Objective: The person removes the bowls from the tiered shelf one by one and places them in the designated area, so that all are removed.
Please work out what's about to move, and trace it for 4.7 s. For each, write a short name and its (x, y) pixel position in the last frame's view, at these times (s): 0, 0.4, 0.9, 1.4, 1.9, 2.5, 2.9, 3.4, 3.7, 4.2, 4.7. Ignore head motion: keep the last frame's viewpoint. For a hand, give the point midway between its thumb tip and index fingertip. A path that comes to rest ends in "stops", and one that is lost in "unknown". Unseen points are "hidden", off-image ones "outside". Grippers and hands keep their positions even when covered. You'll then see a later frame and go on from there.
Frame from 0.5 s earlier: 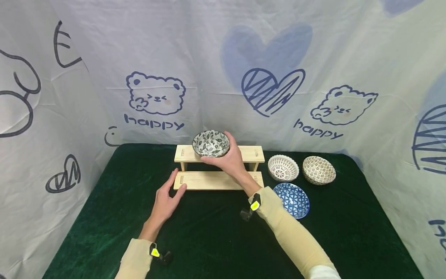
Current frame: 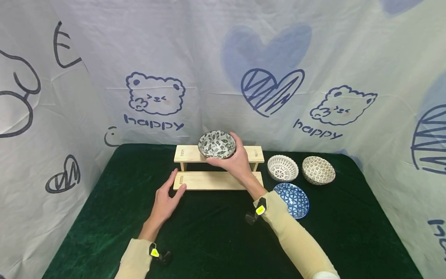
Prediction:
black and white floral bowl: (217, 146) (224, 147) (237, 151) (252, 158) (269, 165) (289, 172) (304, 178) (323, 187) (334, 193) (336, 202) (331, 204)
right hand: (218, 145) (225, 147) (237, 152) (251, 158) (268, 164) (288, 171) (301, 176) (319, 185) (329, 190) (332, 199) (327, 201)

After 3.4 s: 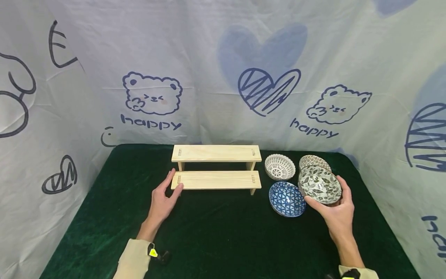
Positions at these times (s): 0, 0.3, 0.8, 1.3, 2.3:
black and white floral bowl: (320, 185) (330, 191) (333, 200) (327, 202) (326, 203)
right hand: (316, 183) (325, 188) (328, 197) (324, 200) (324, 199)

